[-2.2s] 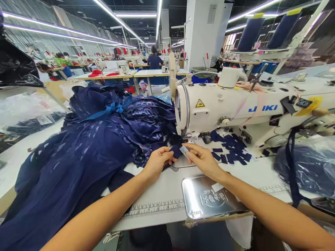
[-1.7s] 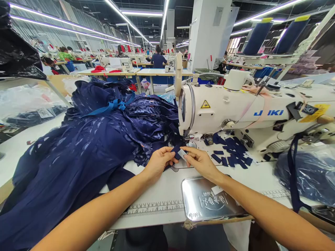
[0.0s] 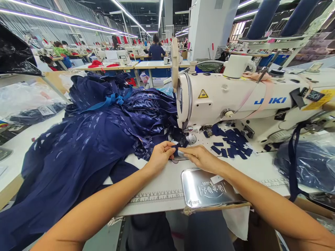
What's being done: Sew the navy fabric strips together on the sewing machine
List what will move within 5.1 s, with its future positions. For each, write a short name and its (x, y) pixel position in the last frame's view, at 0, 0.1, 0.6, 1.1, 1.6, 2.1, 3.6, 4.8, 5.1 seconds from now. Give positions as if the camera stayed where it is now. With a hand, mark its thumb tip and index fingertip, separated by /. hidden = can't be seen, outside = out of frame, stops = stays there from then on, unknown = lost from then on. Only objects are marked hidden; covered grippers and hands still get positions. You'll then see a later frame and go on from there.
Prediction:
navy garment strap: (176, 149) (176, 149) (180, 148) (182, 154) (181, 156) (177, 155) (173, 159) (170, 151) (172, 152)
left hand: (178, 149)/(176, 148) (178, 149)/(176, 148) (179, 149)/(178, 140) (180, 150)/(179, 156) (178, 151)/(173, 161) (176, 148)/(175, 156) (173, 155)/(175, 159) (171, 146)/(170, 154) (170, 146)/(166, 157)
right hand: (184, 155)/(174, 152) (184, 155)/(174, 153) (194, 151)/(192, 143) (184, 146)/(183, 147) (182, 155)/(180, 154) (186, 149)/(183, 151) (176, 157)/(185, 165) (173, 147)/(175, 151) (179, 148)/(176, 151)

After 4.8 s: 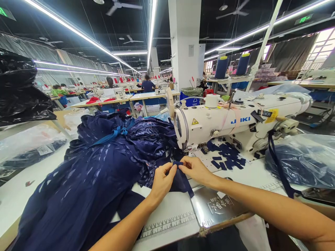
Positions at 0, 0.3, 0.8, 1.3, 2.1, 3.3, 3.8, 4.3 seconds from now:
right hand: (180, 167)/(182, 171) (185, 167)/(182, 170) (184, 164)/(183, 170) (184, 168)/(184, 174) (186, 165)/(187, 169) (187, 171)/(187, 176) (187, 172)/(191, 170) (190, 174)/(188, 180)

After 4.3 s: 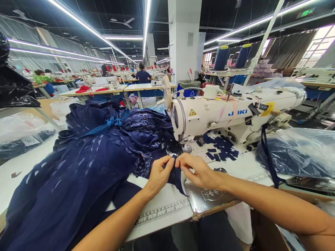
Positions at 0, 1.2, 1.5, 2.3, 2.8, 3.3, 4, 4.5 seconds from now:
navy garment strap: (175, 166) (174, 163) (175, 165) (177, 170) (175, 165) (175, 164) (182, 184) (181, 183)
left hand: (175, 159)/(172, 169) (170, 157)/(170, 169) (174, 161)/(176, 166) (175, 164)/(176, 169) (172, 159)/(174, 166) (172, 159)/(172, 167) (186, 173)/(180, 182) (184, 177)/(179, 181)
right hand: (185, 164)/(183, 170) (180, 157)/(178, 159) (178, 158)/(179, 163) (176, 158)/(176, 163) (180, 162)/(179, 163) (183, 164)/(184, 170) (192, 181)/(197, 188) (200, 164)/(197, 162)

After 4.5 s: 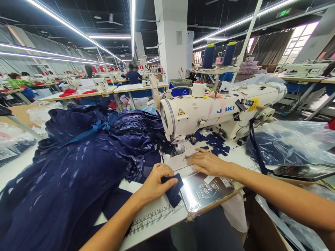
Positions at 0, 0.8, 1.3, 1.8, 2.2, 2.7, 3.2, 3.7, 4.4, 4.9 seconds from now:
navy garment strap: (174, 185) (184, 161) (181, 160) (180, 160) (181, 161) (179, 161) (180, 160) (175, 152) (175, 151) (175, 149)
small navy fastener tab: hidden hidden (183, 158) (182, 159) (183, 160) (181, 160) (181, 159) (177, 152) (176, 151) hidden
left hand: (177, 179)/(172, 184) (182, 161)/(180, 165) (175, 168)/(180, 163) (172, 169)/(180, 165) (171, 170)/(180, 166) (171, 171)/(180, 166) (172, 169)/(179, 166) (165, 162)/(174, 155) (164, 158)/(174, 154) (166, 157)/(175, 155)

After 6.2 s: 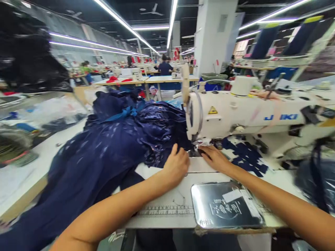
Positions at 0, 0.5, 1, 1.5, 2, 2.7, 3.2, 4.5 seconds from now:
bundle of navy garments: (115, 143) (107, 154) (111, 154) (106, 157) (123, 137) stops
navy garment strap: hidden hidden hidden (169, 173) (171, 157) (209, 188) (198, 157) (198, 159)
small navy fastener tab: hidden hidden hidden hidden hidden hidden (211, 148) (197, 152)
left hand: (185, 166)/(187, 164) (72, 162)/(85, 150) (129, 165)/(136, 163) (155, 183)/(158, 181) (149, 167)/(166, 157) (198, 178)/(189, 192) (198, 161)/(200, 166) (193, 170)/(198, 167)
right hand: (202, 154)/(196, 149) (194, 170)/(187, 168) (160, 141)/(161, 134) (158, 133)/(162, 127) (174, 153)/(172, 147) (216, 147)/(215, 148) (208, 156)/(210, 153) (199, 154)/(200, 157)

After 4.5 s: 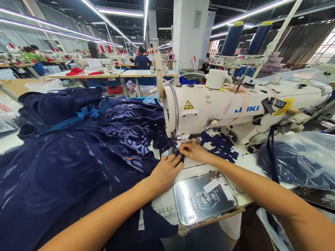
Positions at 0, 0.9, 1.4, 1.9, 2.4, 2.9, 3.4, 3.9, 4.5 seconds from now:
navy garment strap: (180, 157) (178, 154) (178, 153) (179, 150) (173, 147) stops
left hand: (176, 170)/(180, 166) (177, 165)/(180, 162) (177, 163)/(179, 160) (177, 160)/(179, 156) (165, 154)/(171, 155) (169, 158)/(176, 155) (166, 160)/(176, 156) (166, 158)/(176, 156) (164, 152)/(174, 151)
right hand: (181, 152)/(182, 154) (184, 152)/(177, 152) (185, 150)/(177, 150) (186, 149)/(177, 147) (180, 155)/(178, 154) (183, 155)/(178, 158) (183, 155)/(177, 156) (183, 155)/(177, 155) (182, 155)/(176, 150)

